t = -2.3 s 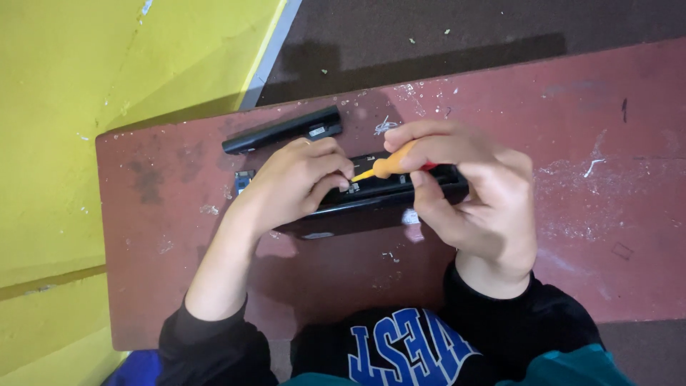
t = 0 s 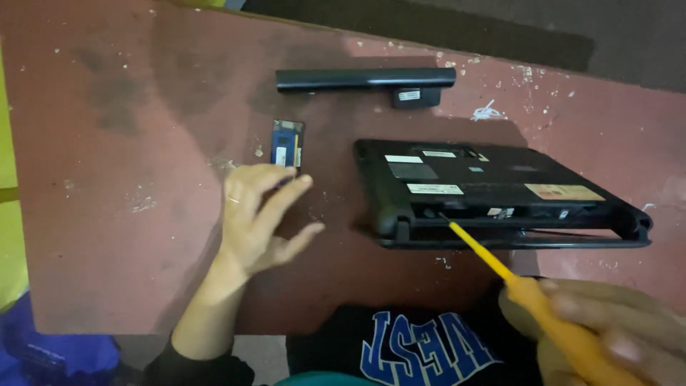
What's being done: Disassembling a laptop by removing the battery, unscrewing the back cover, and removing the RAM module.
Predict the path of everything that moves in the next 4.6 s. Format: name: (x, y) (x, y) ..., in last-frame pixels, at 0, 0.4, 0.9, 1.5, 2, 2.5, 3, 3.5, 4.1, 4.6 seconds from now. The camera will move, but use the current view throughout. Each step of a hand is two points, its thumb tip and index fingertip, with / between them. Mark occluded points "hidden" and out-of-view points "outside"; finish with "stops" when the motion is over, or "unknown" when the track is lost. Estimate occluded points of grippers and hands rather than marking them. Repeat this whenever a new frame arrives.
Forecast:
yellow screwdriver with red cap: (541, 306) (522, 293) (503, 288) (516, 296) (517, 286) (517, 286) (506, 302) (516, 278) (517, 272) (527, 275)
left hand: (321, 217)/(304, 179) (323, 210)/(315, 183) (317, 205)/(309, 180) (419, 243)/(468, 231) (483, 264)/(501, 247) (505, 281)/(511, 219) (487, 249)/(460, 249) (485, 265)/(485, 241) (505, 268)/(492, 233) (491, 254)/(491, 231)
right hand: (578, 374)/(567, 307) (567, 319)/(526, 263) (494, 318)/(530, 317) (548, 333)/(503, 342) (532, 314)/(485, 331) (517, 313)/(508, 323) (478, 344)/(522, 317) (491, 334)/(493, 311) (498, 316)/(505, 298) (517, 328)/(520, 296)

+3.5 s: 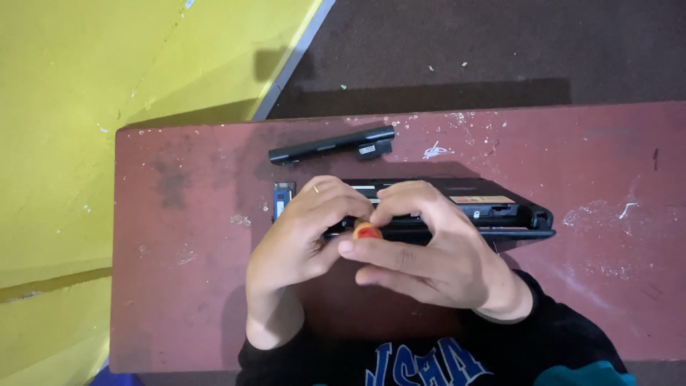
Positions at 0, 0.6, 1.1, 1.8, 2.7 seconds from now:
yellow screwdriver with red cap: (366, 231) (370, 229) (371, 228) (378, 222) (397, 220)
left hand: (356, 230)/(370, 222) (372, 232)/(375, 217) (377, 231)/(371, 215) (370, 222)/(378, 206) (356, 251)/(354, 191)
right hand: (364, 273)/(347, 249) (369, 261)/(363, 245) (373, 262)/(370, 241) (395, 226)/(392, 211) (404, 220)/(401, 239)

